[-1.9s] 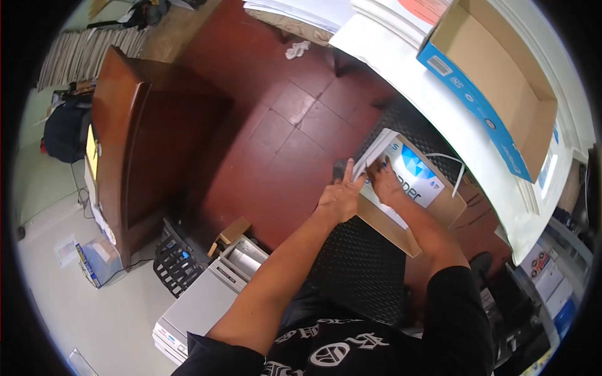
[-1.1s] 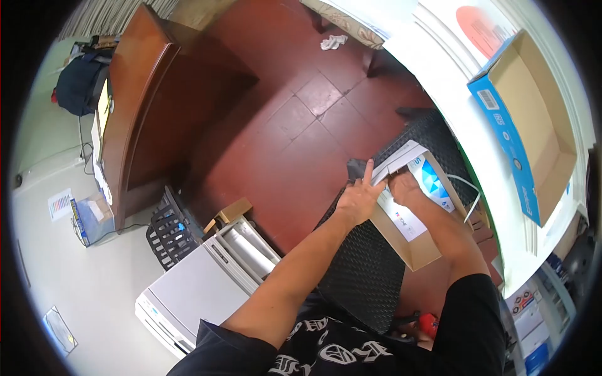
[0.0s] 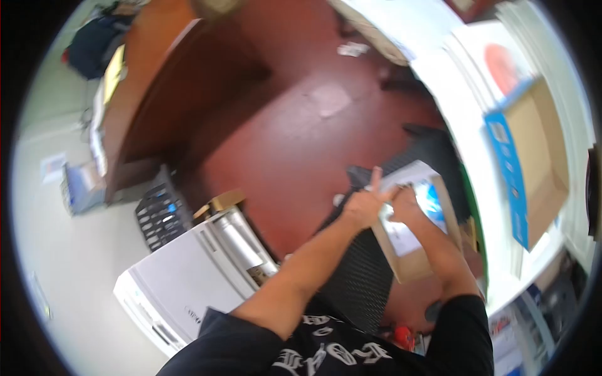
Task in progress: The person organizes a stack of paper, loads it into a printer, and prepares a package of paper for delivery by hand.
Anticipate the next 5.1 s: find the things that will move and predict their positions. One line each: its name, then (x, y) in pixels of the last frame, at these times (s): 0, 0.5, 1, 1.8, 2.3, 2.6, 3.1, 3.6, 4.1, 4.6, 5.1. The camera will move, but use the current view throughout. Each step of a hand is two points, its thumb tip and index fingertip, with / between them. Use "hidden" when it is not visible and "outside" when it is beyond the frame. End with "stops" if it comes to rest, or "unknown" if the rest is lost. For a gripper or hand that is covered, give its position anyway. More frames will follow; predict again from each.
ream of white Epaper paper: (414, 218) (408, 223) (421, 236) (421, 268) (115, 322) (65, 205) (102, 127) (99, 122) (105, 120) stops
yellow-handled scissors: hidden (120, 71) (120, 71) (120, 71) (120, 71) (120, 71) (120, 71) (120, 72) (134, 70) (134, 137) (133, 127)
left hand: (379, 206)/(397, 185) (375, 207)/(397, 188) (372, 204)/(397, 184) (245, 218)/(249, 205) (154, 205)/(179, 205) (81, 192)/(88, 175) (95, 156)/(103, 145) (104, 125)/(96, 120) (113, 120)/(105, 110) unknown
right hand: (392, 219)/(395, 191) (390, 216)/(388, 185) (413, 260)/(414, 238) (439, 286)/(432, 270) (115, 372)/(92, 346) (47, 223)/(37, 223) (104, 100)/(110, 96) (110, 79)/(108, 67) (118, 79)/(120, 72) (122, 141)/(120, 124) (120, 131)/(120, 118)

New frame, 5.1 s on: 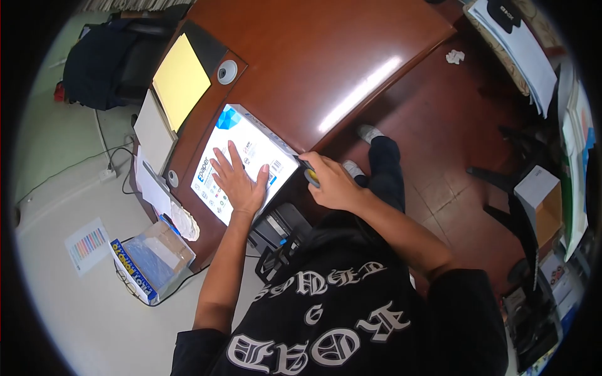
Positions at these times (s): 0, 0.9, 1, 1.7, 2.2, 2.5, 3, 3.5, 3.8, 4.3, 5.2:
ream of white Epaper paper: (245, 165) (239, 177) (242, 176) (237, 177) (235, 176) (234, 176) (229, 179) (223, 182) (223, 182) (254, 203) (244, 188)
yellow-handled scissors: (306, 168) (352, 175) (344, 191) (296, 171) (323, 190) (309, 179) (287, 151) (324, 138) (381, 121) (363, 117) (346, 199)
left hand: (268, 166)/(230, 143) (277, 153)/(288, 144) (278, 146)/(285, 145) (270, 135)/(271, 132) (260, 147)/(228, 130) (260, 147)/(228, 131) unknown
right hand: (311, 182)/(307, 158) (359, 203)/(351, 175) (352, 215)/(342, 189) (287, 190)/(295, 167) (309, 207)/(316, 186) (295, 196)/(301, 174) (271, 166)/(272, 146) (325, 142)/(309, 134) (389, 127)/(370, 114) (376, 131)/(346, 113) (356, 228)/(342, 198)

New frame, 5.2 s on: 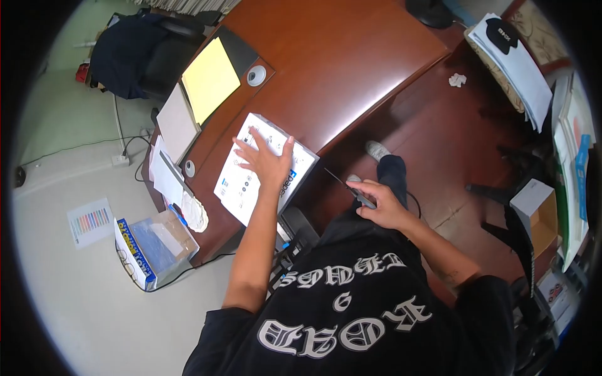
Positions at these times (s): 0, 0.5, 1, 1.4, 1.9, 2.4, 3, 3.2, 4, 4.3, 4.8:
ream of white Epaper paper: (263, 172) (272, 174) (273, 170) (269, 170) (268, 170) (268, 171) (261, 167) (258, 165) (251, 164) (245, 165) (250, 172)
yellow-handled scissors: (352, 191) (344, 177) (346, 174) (342, 174) (347, 171) (336, 173) (329, 159) (331, 147) (303, 72) (300, 44) (295, 48)
left hand: (295, 145)/(261, 125) (300, 149)/(305, 142) (301, 140)/(303, 139) (296, 145)/(302, 140) (296, 145)/(301, 140) (296, 146)/(302, 140) (305, 148)/(267, 135) (306, 149)/(268, 134) (299, 149)/(266, 134) (292, 141)/(264, 125) (284, 139)/(238, 149)
right hand: (361, 211)/(350, 183) (353, 197)/(342, 171) (357, 191)/(342, 166) (352, 191)/(338, 166) (358, 188)/(342, 164) (345, 187)/(333, 165) (339, 163)/(321, 145) (340, 157)/(323, 142) (310, 72)/(298, 74) (309, 53)/(297, 37) (268, 122)/(268, 112)

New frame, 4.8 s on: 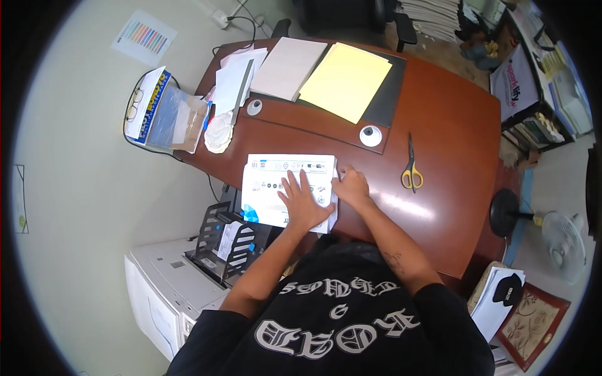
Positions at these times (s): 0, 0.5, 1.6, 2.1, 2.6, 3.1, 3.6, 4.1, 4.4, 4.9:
ream of white Epaper paper: (289, 192) (292, 192) (266, 169) (234, 152) (253, 155) (245, 158) stops
yellow-handled scissors: (411, 167) (411, 167) (349, 129) (231, 113) (241, 112) stops
left hand: (330, 205)/(301, 171) (326, 214)/(302, 177) (239, 170)/(237, 174) (211, 154)/(204, 151) (233, 185)/(233, 186) (222, 193)/(223, 191) (222, 186)/(224, 184) (216, 180)/(214, 182) (223, 179)/(220, 181) (224, 185)/(226, 187)
right hand: (337, 182)/(345, 172) (347, 187)/(349, 187) (343, 142)/(347, 132) (229, 113)/(228, 106) (277, 150)/(293, 140) (284, 143)/(286, 139) (291, 135)/(291, 133) (283, 125)/(289, 128) stops

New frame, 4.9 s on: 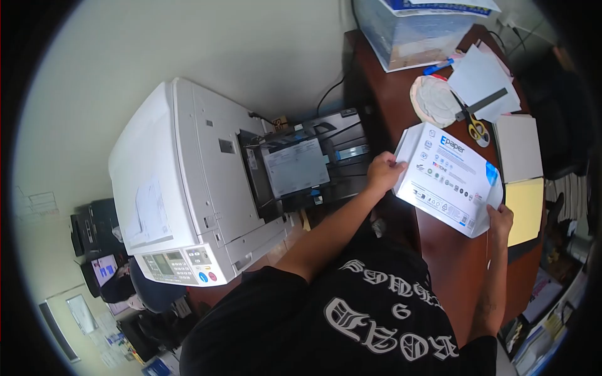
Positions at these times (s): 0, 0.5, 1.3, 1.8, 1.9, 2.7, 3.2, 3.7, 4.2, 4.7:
left hand: (403, 164)/(397, 162) (407, 164)/(402, 165) (400, 169)/(401, 164) (403, 175)/(406, 167) (403, 174)/(406, 164) (404, 166)/(410, 148) (399, 171)/(406, 156) (399, 171)/(412, 159) (434, 184)/(434, 173) (451, 177)/(442, 181)
right hand: (489, 203)/(491, 212) (487, 204)/(489, 213) (490, 201)/(486, 200) (476, 193)/(473, 199) (479, 195)/(476, 201) (441, 190)/(450, 184) (410, 168)/(410, 141) (422, 168)/(427, 156) (453, 154)/(455, 149) (438, 215)/(442, 202)

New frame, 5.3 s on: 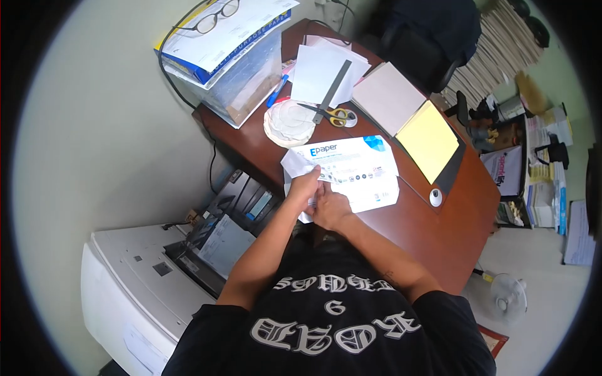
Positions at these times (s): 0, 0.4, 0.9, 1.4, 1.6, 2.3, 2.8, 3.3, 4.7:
ream of white Epaper paper: (343, 176) (345, 183) (339, 178) (341, 176) (341, 176) (342, 178) (334, 179) (338, 179) (331, 162)
white Epaper ream wrapper: hidden (345, 173) (331, 151) (343, 175) (347, 185) (360, 186) (341, 179) (348, 184) (442, 331)
left hand: (318, 166)/(323, 175) (309, 147)/(316, 155) (318, 135)/(309, 123) (312, 253)/(314, 235) (314, 273)/(319, 264) (337, 234)/(329, 234) (325, 208)/(317, 211) (327, 199)/(322, 199) (333, 203)/(327, 207)
right hand: (308, 208)/(324, 186) (379, 184)/(404, 169) (375, 189)/(383, 164) (409, 242)/(404, 238) (406, 247)/(402, 245) (436, 190)/(434, 183) (384, 181)/(396, 178) (406, 191)/(406, 196) (464, 370)/(464, 369)

